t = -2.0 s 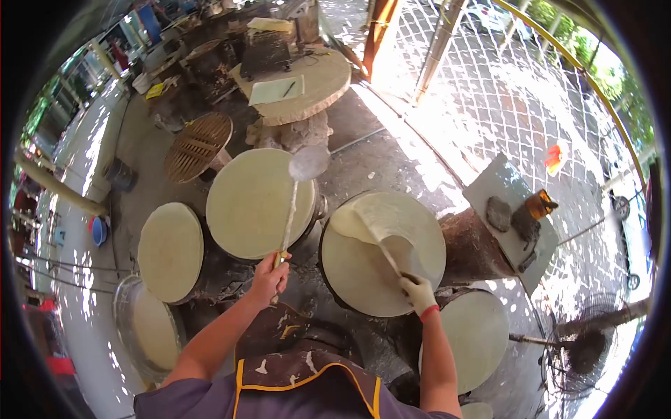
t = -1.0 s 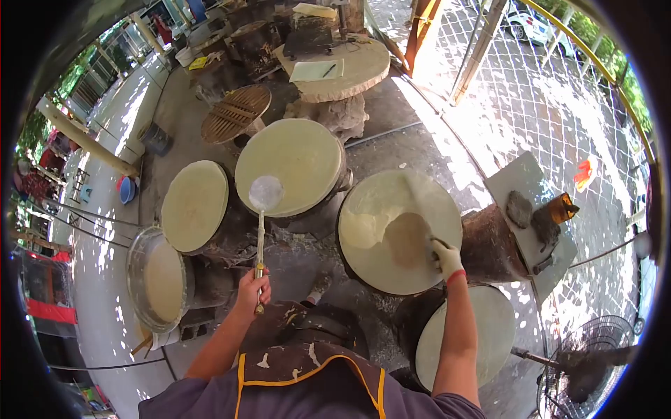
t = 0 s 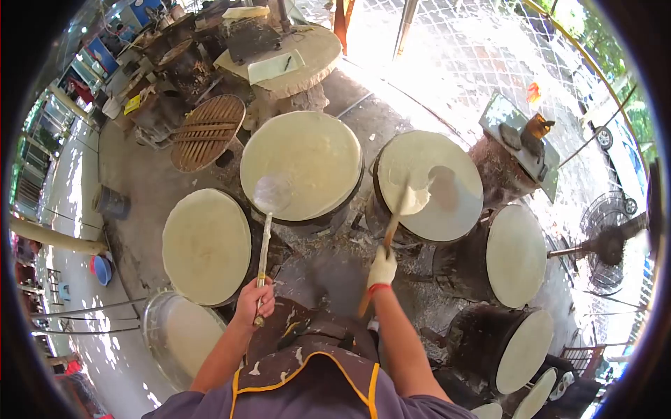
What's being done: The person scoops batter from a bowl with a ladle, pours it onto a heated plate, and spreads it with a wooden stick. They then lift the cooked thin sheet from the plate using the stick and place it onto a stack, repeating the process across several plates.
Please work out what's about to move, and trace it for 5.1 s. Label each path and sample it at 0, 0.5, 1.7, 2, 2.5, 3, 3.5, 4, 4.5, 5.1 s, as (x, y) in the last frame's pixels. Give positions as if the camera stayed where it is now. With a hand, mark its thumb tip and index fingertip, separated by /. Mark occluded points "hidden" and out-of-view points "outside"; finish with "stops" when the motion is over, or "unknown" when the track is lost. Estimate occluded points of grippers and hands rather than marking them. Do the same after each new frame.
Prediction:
long-handled metal ladle: (266, 236) (269, 242) (418, 263) (409, 255) (401, 252) (422, 257) (423, 230) (445, 223) (354, 283) (154, 327)
flat wooden spreading stick: (388, 241) (394, 252) (467, 261) (477, 222) (465, 238) (473, 205) (467, 220) (470, 241) (460, 243) (212, 189)
left hand: (266, 286)/(269, 282) (264, 295)/(270, 287) (415, 319)/(414, 310) (405, 311)/(403, 301) (393, 302)/(393, 290) (418, 298)/(415, 293) (426, 263)/(421, 266) (444, 253)/(439, 256) (366, 308)/(366, 306) (171, 344)/(170, 342)
right hand: (379, 246)/(380, 243) (385, 255)/(383, 254) (468, 278)/(467, 274) (477, 225)/(477, 219) (463, 241)/(464, 236) (477, 211)/(474, 207) (471, 230)/(465, 227) (471, 253)/(466, 246) (460, 246)/(456, 249) (213, 200)/(220, 193)

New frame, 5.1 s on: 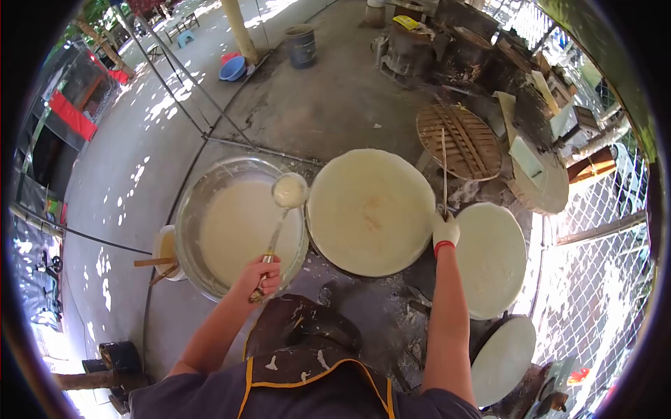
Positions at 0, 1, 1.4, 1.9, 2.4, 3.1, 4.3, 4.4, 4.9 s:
long-handled metal ladle: (278, 229) (368, 236) (378, 238) (290, 232) (278, 230) (290, 241) (227, 370) (229, 368) (232, 367)
flat wooden spreading stick: (445, 204) (527, 291) (522, 295) (579, 223) (509, 97) (410, 171) (245, 394) (248, 392) (250, 390)
thin round cooked sheet: (371, 213) (487, 260) (488, 261) (516, 213) (500, 88) (467, 130) hidden hidden hidden
dark metal tongs: hidden hidden hidden hidden hidden hidden (325, 295) (317, 298) (349, 318)
left hand: (277, 266)/(276, 261) (359, 268)/(363, 265) (370, 273)/(373, 269) (292, 264)/(296, 260) (285, 254)/(286, 252) (299, 273)/(303, 271) (237, 388)/(242, 387) (238, 387)/(244, 385) (241, 383)/(247, 382)
right hand: (438, 213)/(442, 212) (519, 290)/(517, 293) (513, 298)/(511, 299) (563, 223)/(562, 223) (516, 104)/(520, 106) (416, 184)/(419, 166) (336, 296)/(335, 300) (328, 297)/(327, 301) (347, 296)/(348, 301)

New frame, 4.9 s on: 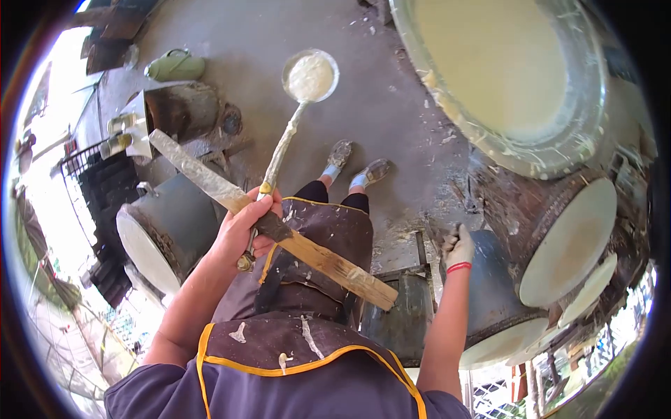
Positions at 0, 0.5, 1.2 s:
long-handled metal ladle: (284, 142) (295, 153) (306, 155)
flat wooden spreading stick: (269, 224) (285, 221) (289, 244)
dark metal tongs: (436, 233) (462, 195) (466, 195)
left hand: (267, 194)/(279, 198) (282, 196)/(291, 202) (288, 219)/(295, 219)
right hand: (465, 222)/(460, 226) (484, 201)/(479, 207) (480, 196)/(475, 203)

